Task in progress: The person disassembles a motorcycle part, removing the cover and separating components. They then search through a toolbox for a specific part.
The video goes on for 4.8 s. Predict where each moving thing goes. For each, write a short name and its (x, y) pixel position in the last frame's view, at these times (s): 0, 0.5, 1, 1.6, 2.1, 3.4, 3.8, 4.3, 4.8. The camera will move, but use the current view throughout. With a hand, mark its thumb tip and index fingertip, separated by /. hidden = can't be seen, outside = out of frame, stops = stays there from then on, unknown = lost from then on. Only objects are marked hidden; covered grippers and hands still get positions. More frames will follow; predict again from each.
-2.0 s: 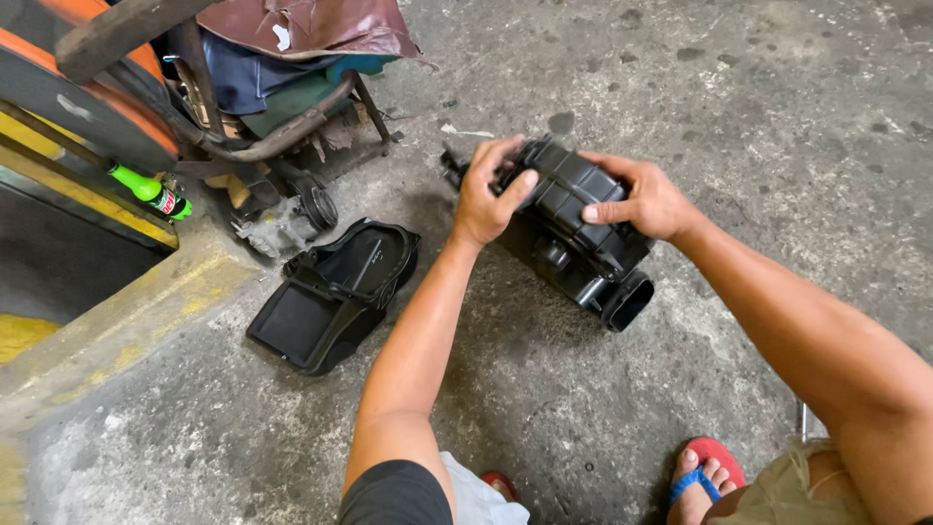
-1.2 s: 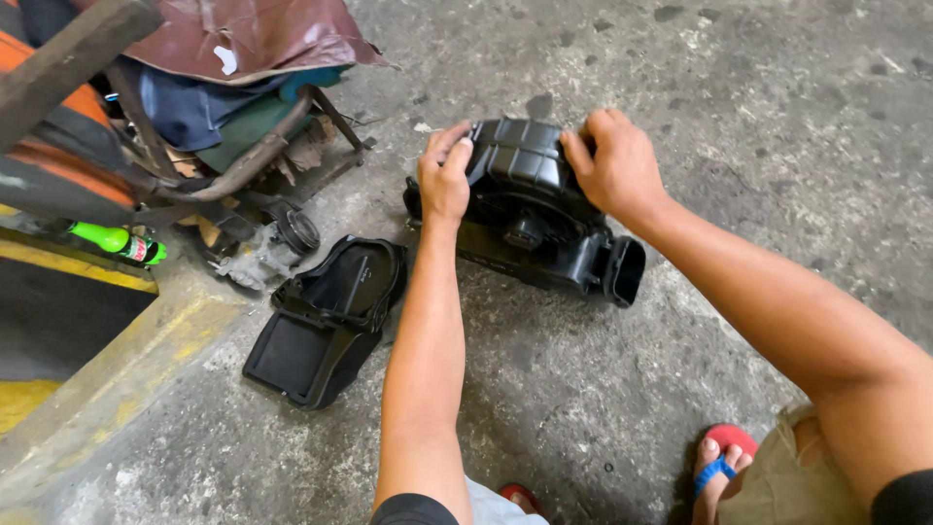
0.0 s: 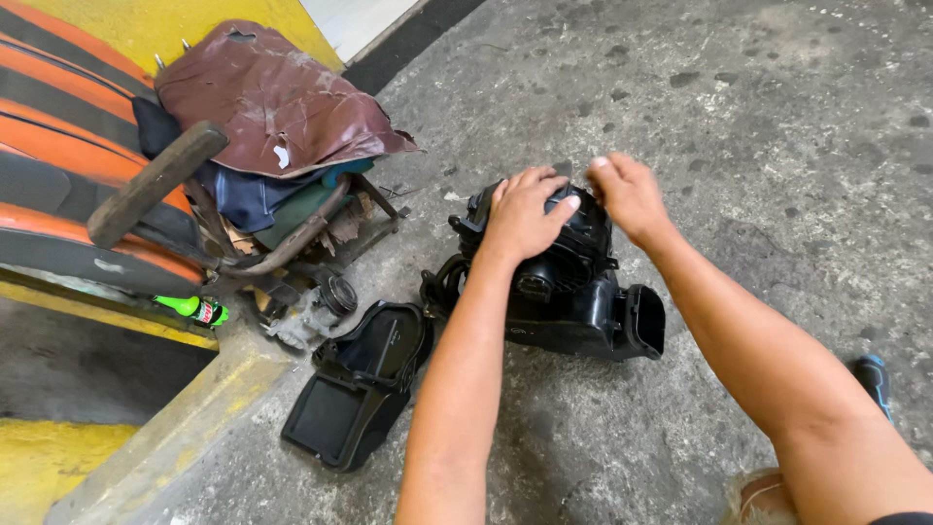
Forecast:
black plastic blower housing assembly: (551, 274) (559, 281) (561, 283) (560, 281) (542, 281) (556, 319) (560, 302) (627, 281) (631, 286)
left hand: (571, 204)/(562, 179) (594, 205)/(583, 184) (595, 206)/(585, 192) (592, 209)/(589, 178) (460, 210)/(484, 197) (518, 227)/(510, 244) (515, 234)/(513, 234) (506, 249)/(519, 242) (425, 298)/(452, 309)
right hand: (595, 163)/(589, 182) (592, 184)/(574, 204) (588, 186)/(574, 210) (590, 183)/(577, 201) (586, 172)/(576, 202) (532, 213)/(563, 215) (546, 195)/(570, 193) (704, 151)/(729, 177) (773, 167)/(743, 155)

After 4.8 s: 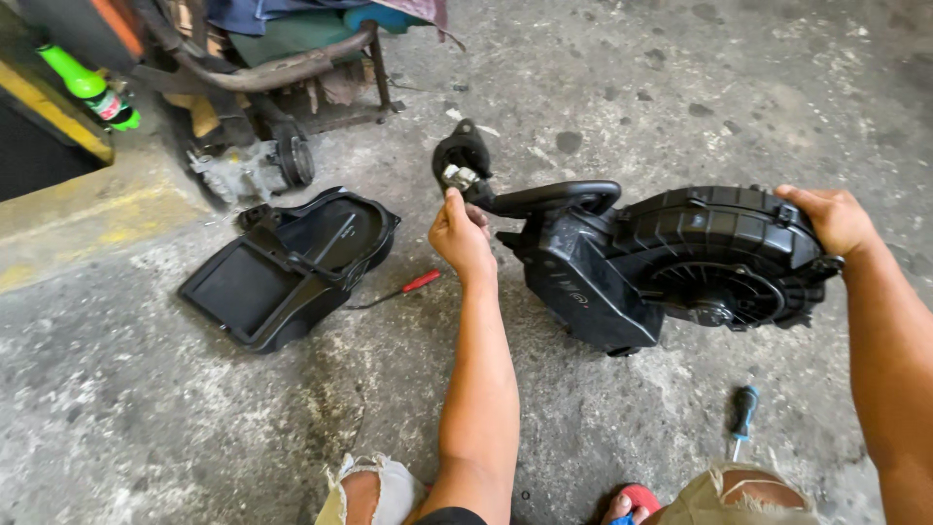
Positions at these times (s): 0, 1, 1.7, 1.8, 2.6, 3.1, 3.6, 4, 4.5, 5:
black plastic blower housing assembly: (649, 262) (652, 261) (650, 268) (654, 269) (653, 232) (566, 234) (564, 237) (564, 239) (552, 220) (544, 227)
left hand: (452, 194)/(476, 217) (522, 218)/(514, 223) (515, 223)/(512, 229) (514, 226)/(513, 227) (614, 254)/(607, 235) (536, 233)/(529, 224) (502, 244)/(496, 239) (482, 255)/(480, 251) (551, 288)/(544, 299) (589, 305)/(580, 301)
right hand: (793, 208)/(775, 188) (728, 176)/(760, 195) (708, 187)/(737, 195) (697, 190)/(721, 194) (640, 171)/(651, 142) (547, 242)/(539, 227) (580, 262)/(592, 271) (565, 324)/(571, 307) (547, 279)/(569, 271) (541, 292)/(563, 283)

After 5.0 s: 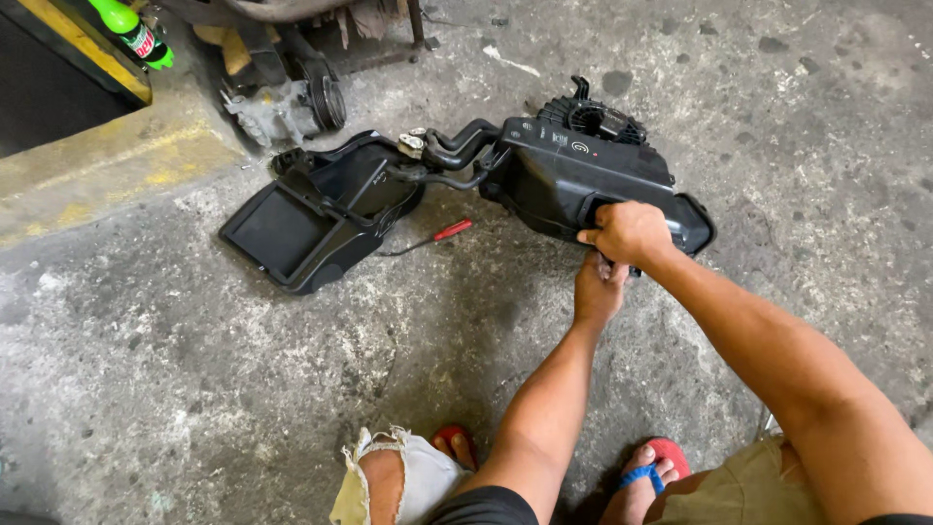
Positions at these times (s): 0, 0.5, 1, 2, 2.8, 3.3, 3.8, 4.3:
black plastic blower housing assembly: (586, 172) (609, 170) (661, 159) (706, 163) (685, 132) (665, 115) (666, 119) (687, 113)
left hand: (628, 257)/(619, 253) (616, 248)/(627, 261) (574, 161)/(533, 136) (665, 153)/(613, 104) (750, 222)/(655, 163) (718, 211)/(685, 181) (693, 217)/(668, 187) (648, 200)/(638, 170)
right hand: (578, 241)/(603, 232) (619, 231)/(646, 225) (716, 193)/(730, 184) (764, 208)/(772, 217) (727, 162)/(737, 170) (691, 140)/(711, 162) (701, 136)/(725, 160) (672, 146)/(696, 162)

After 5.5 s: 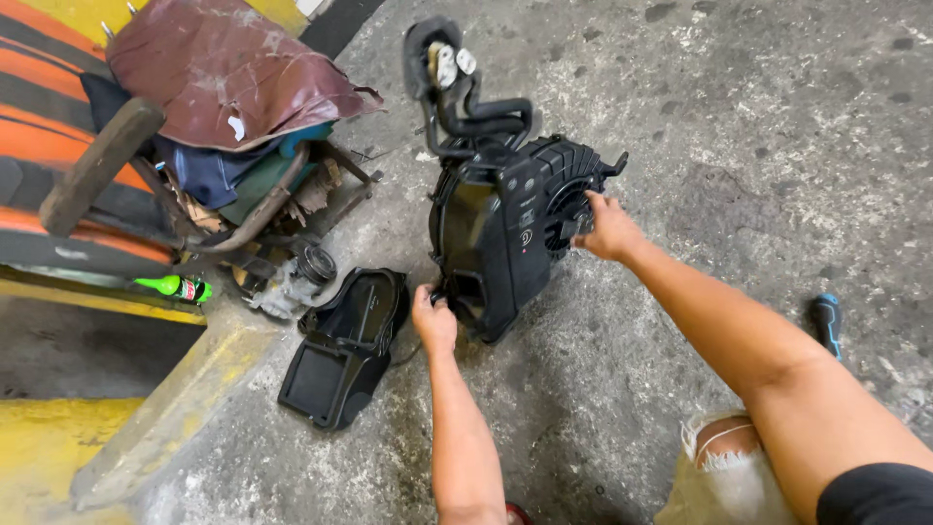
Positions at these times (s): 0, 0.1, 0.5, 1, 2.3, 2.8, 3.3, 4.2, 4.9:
black plastic blower housing assembly: (510, 226) (508, 226) (500, 247) (503, 241) (552, 303) (547, 301) (546, 303) (543, 303) (539, 291)
left hand: (443, 299)/(440, 285) (444, 306)/(441, 290) (439, 320)/(437, 304) (459, 310)/(456, 311) (464, 293)/(472, 311) (480, 300)/(472, 312) (491, 306)/(463, 311) (566, 350)/(586, 364) (560, 339)/(585, 359)
right hand: (574, 242)/(593, 190) (570, 249)/(586, 191) (556, 262)/(568, 218) (618, 182)/(624, 192) (676, 270)/(663, 289) (677, 316)/(663, 322) (674, 316)/(657, 321) (670, 312)/(648, 311) (678, 308)/(631, 297)

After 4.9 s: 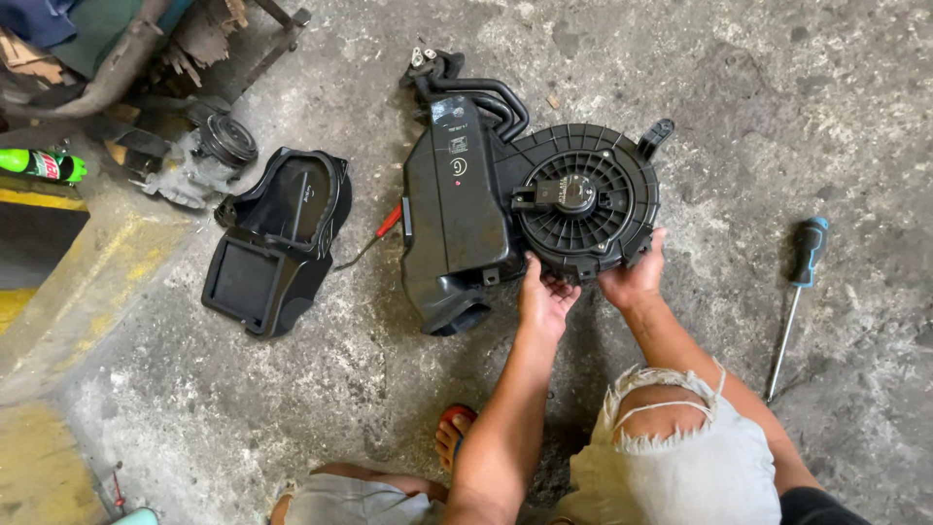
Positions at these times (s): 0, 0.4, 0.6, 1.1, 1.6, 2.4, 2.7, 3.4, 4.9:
black plastic blower housing assembly: (510, 197) (515, 194) (518, 196) (511, 210) (518, 218) (509, 218) (499, 204) (496, 200) (512, 221)
left hand: (528, 255)/(552, 276) (533, 252)/(556, 276) (532, 254)/(557, 277) (528, 261)/(556, 280) (679, 279)/(662, 276) (672, 261)/(666, 256) (670, 257)/(661, 255) (661, 253)/(655, 251) (412, 208)/(412, 223)
right hand: (666, 229)/(615, 212) (663, 225)/(625, 201) (661, 225)/(627, 201) (661, 230)/(625, 210) (654, 241)/(623, 229) (640, 248)/(614, 239) (636, 240)/(613, 229) (642, 220)/(626, 208) (627, 188)/(645, 195)

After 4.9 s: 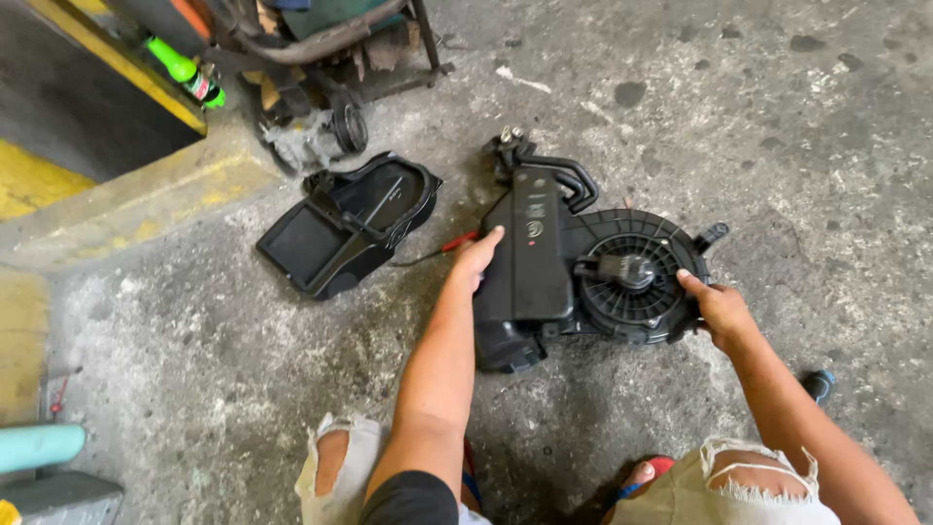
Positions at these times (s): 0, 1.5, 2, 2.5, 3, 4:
black plastic blower housing assembly: (576, 273) (591, 307) (592, 315) (647, 294) (648, 318) (678, 331)
left hand: (499, 229)/(485, 245) (478, 254)/(493, 273) (487, 253)/(481, 282) (564, 279)/(587, 310) (587, 279)/(588, 304) (612, 284)/(621, 251)
right hand: (684, 279)/(692, 294) (712, 322)/(703, 322) (709, 318)/(688, 321) (717, 224)/(746, 221) (578, 226)/(628, 190) (635, 279)/(644, 220)

